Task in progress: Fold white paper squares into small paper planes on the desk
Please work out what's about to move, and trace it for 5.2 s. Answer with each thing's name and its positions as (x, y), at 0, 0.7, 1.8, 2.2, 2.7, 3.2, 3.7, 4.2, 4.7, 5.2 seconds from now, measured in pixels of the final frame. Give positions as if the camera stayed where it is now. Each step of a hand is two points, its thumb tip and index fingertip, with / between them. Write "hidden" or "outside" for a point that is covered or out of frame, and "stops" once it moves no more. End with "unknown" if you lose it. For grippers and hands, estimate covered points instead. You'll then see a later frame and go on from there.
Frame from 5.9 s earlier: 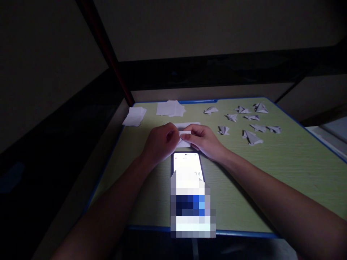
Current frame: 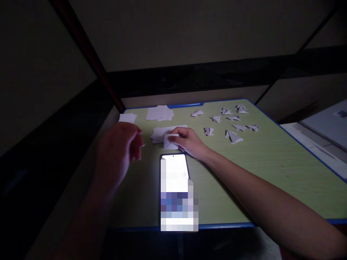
left hand: (145, 129)/(148, 137) (168, 136)/(166, 140) (168, 137)/(167, 142) (168, 137)/(167, 142) (167, 136)/(167, 140) (168, 134)/(168, 140) (170, 137)/(167, 141) (171, 138)/(170, 143) stops
right hand: (167, 138)/(171, 140) (167, 136)/(173, 139) (171, 136)/(173, 138) (171, 136)/(173, 138) (172, 136)/(173, 137) (172, 135)/(174, 137) (171, 134)/(174, 135) (171, 134)/(175, 135) stops

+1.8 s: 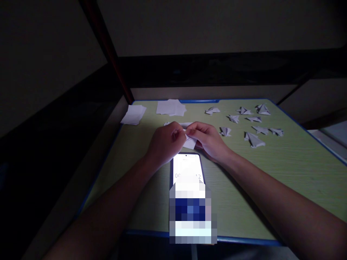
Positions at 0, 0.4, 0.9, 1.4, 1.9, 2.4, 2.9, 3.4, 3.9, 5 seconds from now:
partly folded white paper square: (189, 141) (189, 140) (187, 139) (186, 138) (185, 135) (186, 134) (187, 135) (187, 135) (185, 133) (184, 124)
left hand: (181, 134)/(179, 139) (181, 134)/(180, 138) (180, 132)/(180, 137) (181, 130)/(181, 136) (183, 134)/(180, 138) (185, 135)/(183, 140) (186, 135)/(184, 141) (186, 135)/(184, 140) (185, 131)/(182, 137) (182, 127)/(177, 134)
right hand: (185, 133)/(187, 135) (186, 132)/(187, 135) (187, 132)/(188, 134) (187, 132)/(189, 134) (186, 130)/(189, 132) (187, 130)/(190, 132) (189, 130)/(193, 131) (189, 128)/(192, 130) (191, 128)/(194, 131) (188, 131)/(193, 134)

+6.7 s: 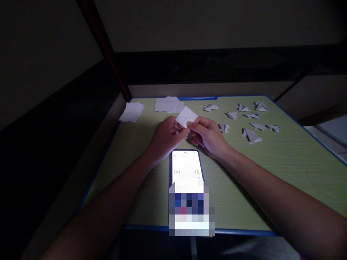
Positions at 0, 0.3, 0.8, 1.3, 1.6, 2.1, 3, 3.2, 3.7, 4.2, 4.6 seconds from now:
left hand: (188, 131)/(183, 131) (188, 131)/(183, 131) (187, 131)/(183, 133) (186, 132)/(182, 138) (186, 133)/(182, 137) (187, 131)/(183, 137) (188, 131)/(184, 137) (186, 130)/(184, 135) (185, 127)/(182, 134) stops
right hand: (186, 124)/(194, 132) (186, 124)/(194, 131) (185, 124)/(195, 131) (185, 125)/(192, 130) (185, 125)/(190, 129) (186, 125)/(192, 129) (186, 122)/(192, 129) (186, 123)/(190, 128) stops

